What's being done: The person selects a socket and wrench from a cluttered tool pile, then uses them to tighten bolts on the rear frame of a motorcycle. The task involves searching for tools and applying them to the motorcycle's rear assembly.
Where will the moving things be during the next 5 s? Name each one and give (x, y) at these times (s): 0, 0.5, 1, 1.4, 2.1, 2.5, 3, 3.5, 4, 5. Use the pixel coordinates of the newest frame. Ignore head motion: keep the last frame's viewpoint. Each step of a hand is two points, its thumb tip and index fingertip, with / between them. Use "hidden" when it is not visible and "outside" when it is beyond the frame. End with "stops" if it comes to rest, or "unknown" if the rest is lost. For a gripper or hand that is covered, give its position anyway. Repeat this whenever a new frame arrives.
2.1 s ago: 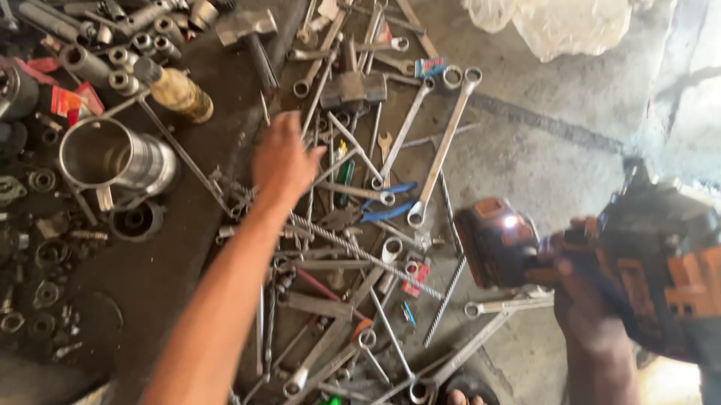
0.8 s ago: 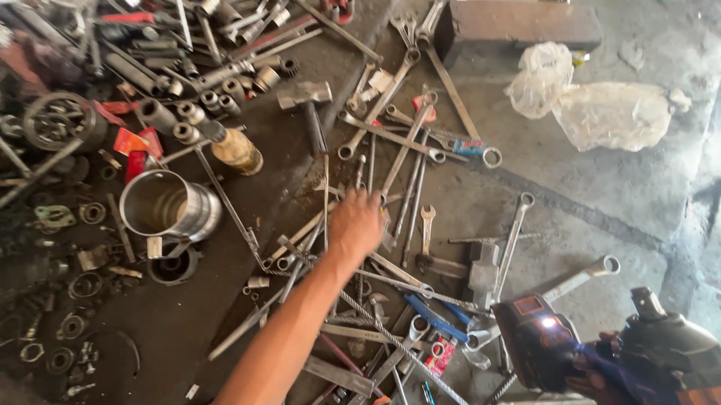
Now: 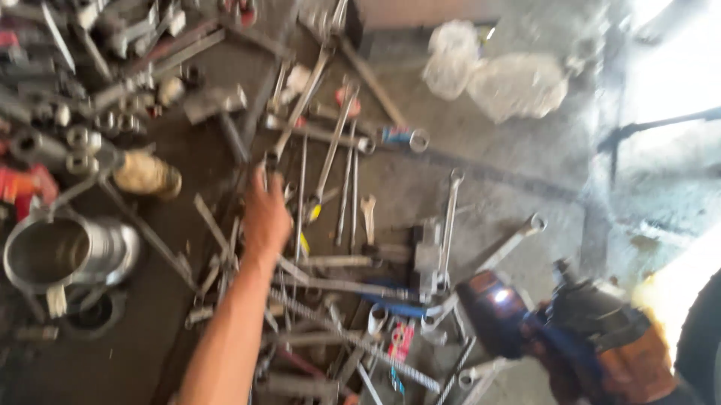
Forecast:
orange and black cordless impact wrench: (569, 335) (549, 300) (522, 297) (509, 315) (531, 298) (537, 328) (551, 353) (560, 335) (492, 204) (335, 149)
slim T-handle socket wrench: hidden (287, 273) (287, 273) (287, 273) (287, 273) (287, 273) (287, 273) (287, 273) (287, 273) (288, 297)
large double ring spanner: (320, 344) (320, 344) (320, 344) (320, 344) (264, 322) (249, 394) stops
thin pointed steel rod: (199, 232) (123, 231) (129, 302) (129, 302) (129, 302) (129, 302) (129, 302) (206, 304) (217, 353) (214, 353)
left hand: (283, 198)/(278, 173) (277, 212)/(273, 184) (265, 309)/(259, 291) (254, 303)/(246, 290) (271, 310)/(274, 291) (304, 358)/(303, 331) (383, 352)/(371, 309) (338, 307)/(325, 273) (353, 366)/(318, 325) (249, 261)/(264, 268)
right hand: (553, 317)/(561, 303) (586, 306)/(596, 277) (550, 278)/(561, 257) (539, 292)/(561, 270) (573, 287)/(582, 253) (559, 301)/(584, 282) (536, 306)/(553, 273) (533, 299)/(545, 270) (472, 198)/(502, 174) (374, 315)/(368, 282)

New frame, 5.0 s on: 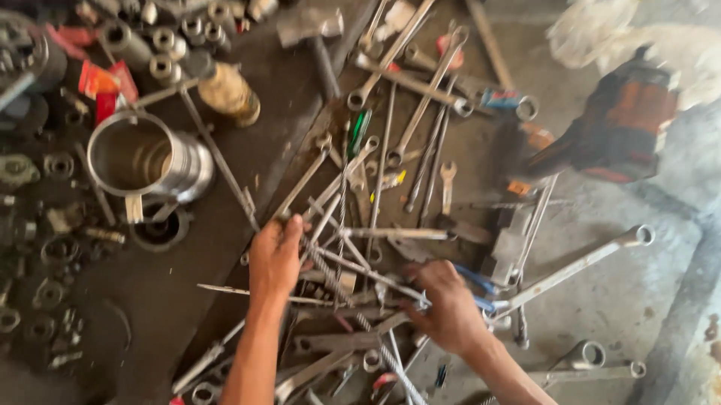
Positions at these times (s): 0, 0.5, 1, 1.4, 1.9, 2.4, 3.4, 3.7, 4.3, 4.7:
orange and black cordless impact wrench: (591, 133) (591, 133) (591, 133) (591, 133) (591, 133) (591, 133) (591, 133) (591, 133) (591, 133) (518, 83)
slim T-handle socket wrench: (366, 273) (353, 267) (372, 233) (382, 194) stops
long rebar T-handle wrench: (366, 326) (366, 326) (366, 326) (315, 278) (339, 197) (346, 201) (364, 227) stops
large double ring spanner: (338, 360) (338, 360) (338, 360) (338, 360) (311, 289) (283, 289) (196, 291) (268, 319) stops
long dull ring spanner: (311, 370) (311, 370) (311, 370) (311, 370) (218, 362) (207, 351) (213, 366) stops
thin long-shaft socket wrench: (182, 343) (182, 343) (182, 343) (182, 343) (182, 343) (182, 343) (182, 343) (182, 343) (182, 343) (182, 275)
left hand: (294, 222)/(305, 231) (266, 225)/(259, 212) (241, 218)/(244, 218) (238, 235)/(222, 220) (285, 330)/(274, 301) (247, 329)/(243, 306) (293, 261)/(285, 215) (321, 293)/(318, 258) (285, 270)/(276, 253) (307, 259)/(294, 245)
right hand: (409, 301)/(410, 267) (429, 287)/(428, 272) (432, 261)/(442, 229) (388, 352)/(389, 319) (399, 278)/(404, 276) (427, 258)/(424, 236) (475, 279)/(467, 263) (467, 287)/(465, 269) (477, 169)/(504, 139) (500, 123)/(532, 84)

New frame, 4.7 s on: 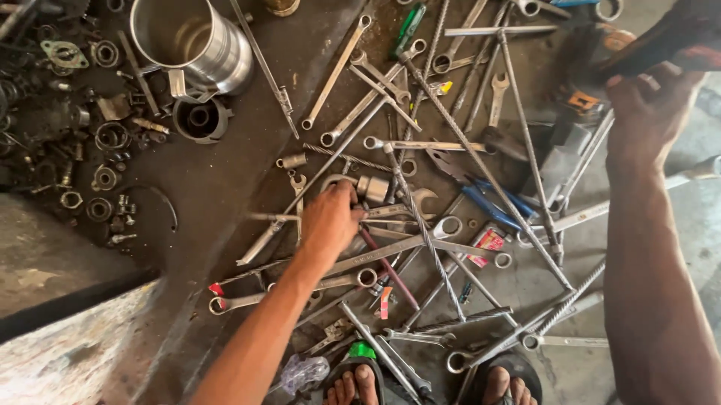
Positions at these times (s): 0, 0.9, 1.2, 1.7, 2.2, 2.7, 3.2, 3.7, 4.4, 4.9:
orange and black cordless impact wrench: (648, 54) (692, 63) (675, 58) (649, 55) (681, 52) outside (683, 31) (628, 288) outside outside
thin long-shaft socket wrench: (306, 189) (366, 140) (334, 164) (327, 194) (315, 240) (300, 300) (279, 383) stops
small steel socket: hidden hidden hidden hidden hidden hidden hidden (277, 272) outside (316, 392)
left hand: (362, 214)/(351, 197) (343, 180)/(348, 151) (328, 183)/(325, 159) (305, 223)/(309, 212) (335, 165)/(330, 154) (325, 195)/(323, 180) (238, 219)/(231, 202) (286, 283)/(275, 259) outside/(312, 397) (290, 386)/(313, 376)
right hand: (613, 99)/(668, 57) (630, 108)/(637, 98) (626, 108)/(636, 96) (628, 108)/(645, 90) (617, 118)/(633, 111) (608, 123)/(625, 112) (593, 128)/(623, 112) (529, 293)/(544, 272) outside outside

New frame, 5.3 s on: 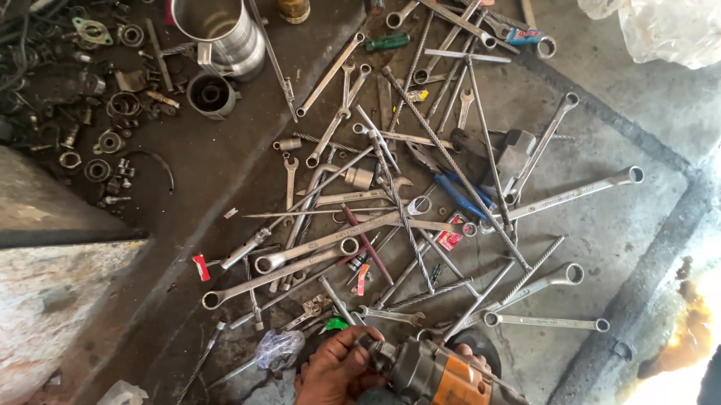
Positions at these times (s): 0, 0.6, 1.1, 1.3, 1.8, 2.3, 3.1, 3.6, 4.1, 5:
orange and black cordless impact wrench: (439, 377) (481, 374) (556, 345) (556, 344) (552, 345) (505, 363) (562, 282) (643, 183) (635, 175) outside
small steel socket: (367, 343) (412, 329) (495, 328) (502, 324) (472, 302) hidden hidden (231, 209) (307, 220) (532, 254)
left hand: (363, 342)/(373, 331) (414, 352)/(424, 317) (516, 359)/(507, 307) (519, 353)/(512, 303) (490, 325)/(478, 266) (438, 330)/(429, 273) (249, 264)/(239, 246) (239, 210)/(231, 198) (243, 211)/(240, 191) (507, 241)/(531, 228)
right hand: (424, 351)/(415, 349) (458, 352)/(445, 350) (476, 359)/(463, 356) (471, 361)/(459, 356) (490, 349)/(476, 344) (486, 339)/(472, 331) (541, 280)/(537, 276) (639, 172)/(659, 164) (644, 165)/(651, 158) (556, 269)/(546, 226)

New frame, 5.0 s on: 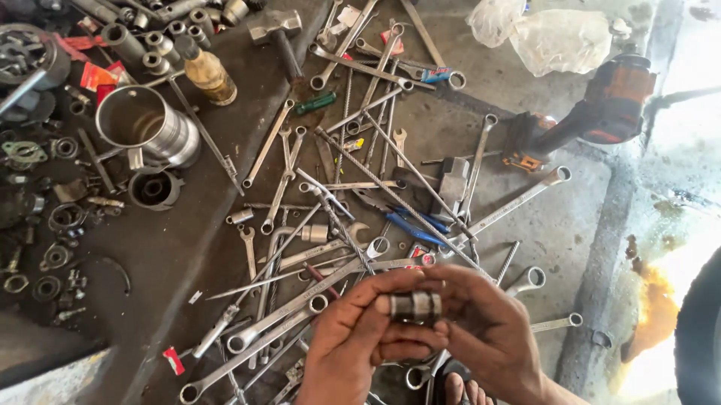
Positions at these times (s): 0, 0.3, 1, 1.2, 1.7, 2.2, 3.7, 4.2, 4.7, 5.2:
long rebar T-handle wrench: (403, 206) (403, 206) (403, 206) (403, 206) (403, 206) (380, 227) hidden hidden hidden hidden
small steel socket: (413, 306) (422, 313) (435, 327) (439, 331) (196, 270) hidden hidden hidden hidden hidden
left hand: (383, 296)/(414, 276) (392, 314)/(416, 291) (406, 338)/(425, 303) (413, 340)/(427, 306) (182, 296)/(180, 273) (130, 281)/(100, 262) (325, 391)/(327, 381) outside outside outside
right hand: (439, 321)/(433, 270) (458, 326)/(447, 289) (471, 333)/(454, 302) (474, 338)/(456, 308) (412, 333)/(401, 306) (420, 277)/(419, 257) outside outside outside outside

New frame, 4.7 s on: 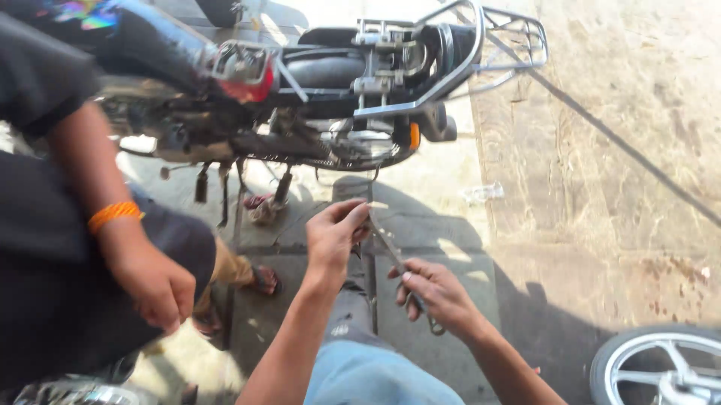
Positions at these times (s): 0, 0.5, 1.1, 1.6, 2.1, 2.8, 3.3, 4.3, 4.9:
steel ring spanner: (401, 270) (379, 175) (372, 171) (373, 171) (371, 170) (390, 157) (361, 174) (380, 169) (355, 169)
left hand: (361, 208)/(365, 203) (376, 129)/(375, 126) (381, 124)/(375, 125) (383, 132)/(358, 111) (381, 131)/(356, 112) (373, 134)/(346, 115) (371, 128)/(351, 110) (376, 132)/(353, 115) (376, 129)/(355, 117)
right hand: (408, 276)/(395, 277) (384, 185)/(376, 187) (365, 184)/(363, 193) (366, 184)/(367, 188) (350, 189)/(363, 185) (394, 178)/(397, 182) (360, 176)/(351, 183) (377, 184)/(378, 201) (359, 172)/(348, 181)

